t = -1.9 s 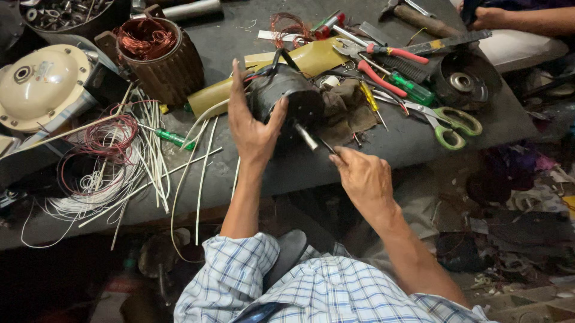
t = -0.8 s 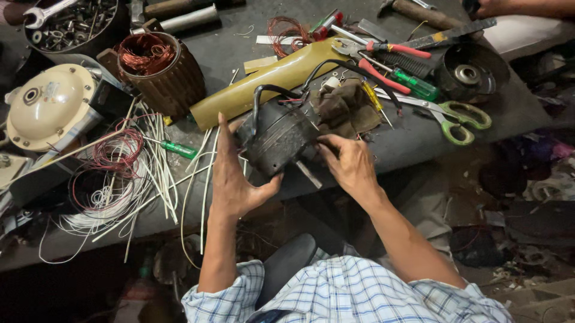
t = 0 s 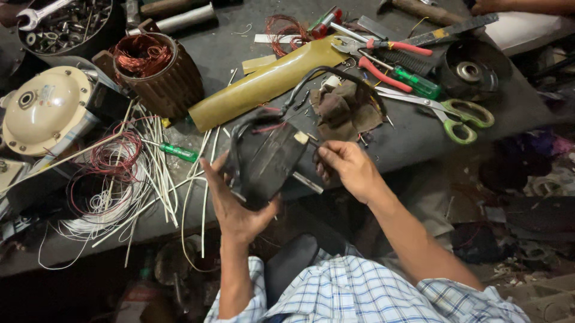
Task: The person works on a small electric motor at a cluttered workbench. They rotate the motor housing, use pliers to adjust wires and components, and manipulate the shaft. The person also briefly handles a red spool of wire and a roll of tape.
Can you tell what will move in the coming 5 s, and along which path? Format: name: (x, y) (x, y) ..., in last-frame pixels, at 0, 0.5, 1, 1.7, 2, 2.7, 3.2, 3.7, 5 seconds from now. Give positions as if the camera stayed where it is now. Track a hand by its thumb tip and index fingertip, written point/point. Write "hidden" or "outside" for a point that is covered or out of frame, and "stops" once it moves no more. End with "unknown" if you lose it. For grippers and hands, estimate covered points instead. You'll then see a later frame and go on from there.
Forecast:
black electric motor with cable: (270, 163) (250, 183) (244, 190) (238, 184) (240, 184) (234, 180) (245, 177) (277, 189) (299, 199)
long thin metal bolt: (314, 143) (297, 176) (302, 183) (304, 191) (296, 188) (272, 180) hidden hidden hidden
left hand: (277, 197)/(198, 159) (274, 208)/(188, 182) (274, 229)/(176, 188) (274, 220)/(176, 172) (275, 221)/(176, 178) (265, 212)/(180, 200) (271, 213)/(188, 176) (301, 240)/(237, 195) (314, 252)/(290, 215)
right hand: (319, 151)/(317, 160) (302, 183)/(306, 175) (308, 192)/(310, 179) (305, 197)/(308, 181) (278, 191)/(275, 147) (269, 265)/(264, 254) (285, 215)/(257, 146) (316, 217)/(286, 136) (361, 220)/(346, 219)

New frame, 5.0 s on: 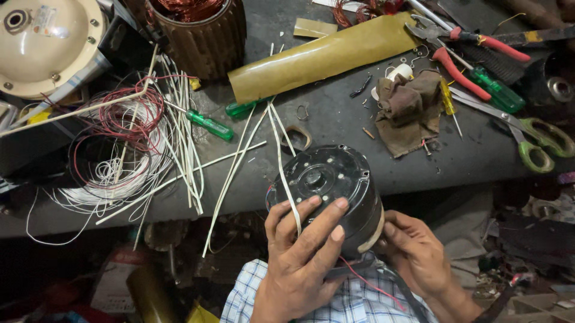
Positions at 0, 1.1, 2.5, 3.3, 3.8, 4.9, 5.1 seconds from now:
black electric motor with cable: (331, 197) (329, 198) (322, 194) (321, 194) (324, 193) (299, 155) (296, 153)
left hand: (350, 265)/(342, 230) (362, 269)/(348, 235) (351, 250)/(353, 229) (357, 269)/(349, 218) (359, 264)/(356, 218) (319, 188)/(245, 123) (324, 178)/(246, 119)
right hand: (392, 226)/(372, 221) (390, 224)/(373, 227) (376, 224)/(360, 217) (376, 207)/(376, 198) (387, 206)/(361, 211) (479, 78)/(494, 50) (445, 48)/(470, 11)

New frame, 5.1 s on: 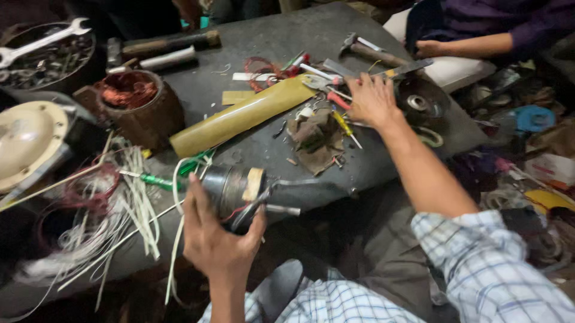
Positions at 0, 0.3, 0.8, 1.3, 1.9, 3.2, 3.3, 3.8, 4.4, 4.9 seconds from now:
black electric motor with cable: (232, 192) (231, 191) (237, 191) (237, 197) (241, 199) (268, 184) (267, 185) (263, 183) (263, 187) (263, 191)
red-handled pliers: (331, 88) (329, 85) (344, 85) (332, 279) (292, 239) (355, 218) (356, 216) (348, 216) (339, 224) (325, 224)
left hand: (259, 207)/(189, 174) (259, 202)/(210, 170) (263, 201)/(201, 163) (266, 193)/(216, 163) (270, 193)/(209, 161) (281, 184)/(264, 106) (282, 184)/(271, 107) (282, 181)/(273, 106) (279, 182)/(269, 105) (281, 187)/(266, 109)
right hand: (343, 103)/(350, 78) (338, 102)/(341, 75) (348, 102)/(361, 71) (356, 295)/(327, 247) (295, 237)/(291, 202) (370, 239)/(348, 222) (373, 239)/(353, 223) (372, 234)/(351, 220) (348, 247)/(330, 225) (314, 248)/(310, 232)

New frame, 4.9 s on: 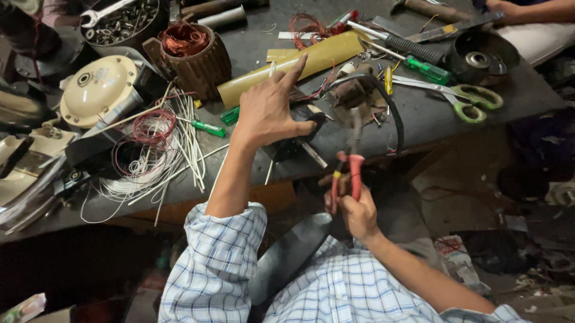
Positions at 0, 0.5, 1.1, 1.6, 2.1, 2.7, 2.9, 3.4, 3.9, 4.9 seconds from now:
black electric motor with cable: (295, 131) (294, 127) (289, 124) (282, 121) (281, 119) (290, 118) (301, 115) stops
red-handled pliers: (350, 163) (350, 166) (339, 167) (406, 83) (388, 66) stops
long thin metal bolt: hidden hidden hidden hidden (384, 98) (451, 76) (418, 87) (358, 116) (351, 118) (333, 124)
left hand: (311, 129)/(302, 52) (310, 128)/(301, 50) (303, 127)/(290, 51) (294, 120)/(258, 52) (292, 108)/(257, 50) (317, 98)/(295, 83) (330, 88)/(301, 82) (328, 80)/(302, 76) (329, 80)/(301, 77) (319, 82)/(308, 73)
right hand: (341, 199)/(339, 184) (341, 198)/(334, 185) (339, 204)/(323, 183) (412, 114)/(423, 92) (377, 122)/(382, 107) (461, 81)/(476, 72) (431, 99)/(449, 99) (389, 121)/(403, 116) (377, 129)/(388, 123) (346, 130)/(351, 124)

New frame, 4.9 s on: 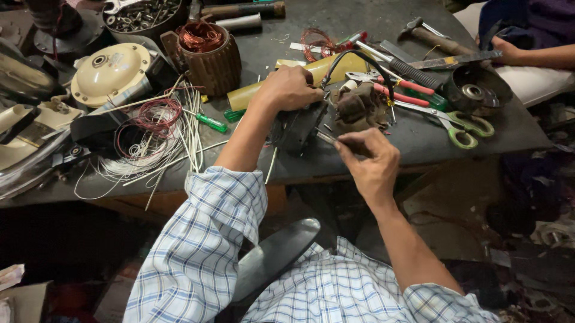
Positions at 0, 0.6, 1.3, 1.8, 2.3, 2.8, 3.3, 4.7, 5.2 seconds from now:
black electric motor with cable: (296, 122) (291, 124) (297, 131) (291, 125) (278, 134) (282, 123) (292, 121) (308, 117) (299, 117)
long thin metal bolt: (326, 135) (327, 140) (318, 137) (314, 141) hidden hidden hidden hidden hidden
left hand: (319, 94)/(309, 85) (318, 102)/(310, 80) (322, 101)/(311, 79) (297, 127)/(254, 65) (291, 154)/(224, 107) (300, 148)/(238, 116) (310, 145)/(257, 113) (328, 158)/(306, 118) (314, 151)/(277, 113)
right hand: (338, 143)/(344, 138) (344, 145)/(333, 158) (316, 139)/(319, 148) (315, 145)/(317, 142) (312, 154)/(317, 152) (341, 125)/(341, 129) (355, 122)/(350, 132) (373, 137)/(368, 131) (357, 130)/(359, 126)

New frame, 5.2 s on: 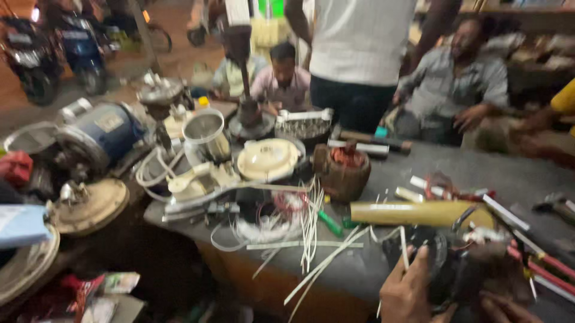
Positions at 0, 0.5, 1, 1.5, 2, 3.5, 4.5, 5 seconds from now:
black electric motor with cable: (440, 265) (422, 269) (406, 261) (413, 264) (416, 268) (425, 271) (406, 252) (385, 234)
red-handled pliers: (530, 265) (530, 265) (530, 265) (535, 253) outside outside outside (425, 297)
left hand: (448, 306)/(420, 254) (393, 265)/(382, 237) (424, 297)/(369, 246) (438, 303)/(382, 249) (443, 305)/(386, 253) (449, 311)/(395, 264) (427, 281)/(361, 237) (382, 248)/(337, 221)
right hand: (480, 288)/(481, 283) (466, 291)/(471, 283) (481, 319)/(483, 307) (538, 269)/(542, 243) outside outside outside (440, 314)/(417, 294)

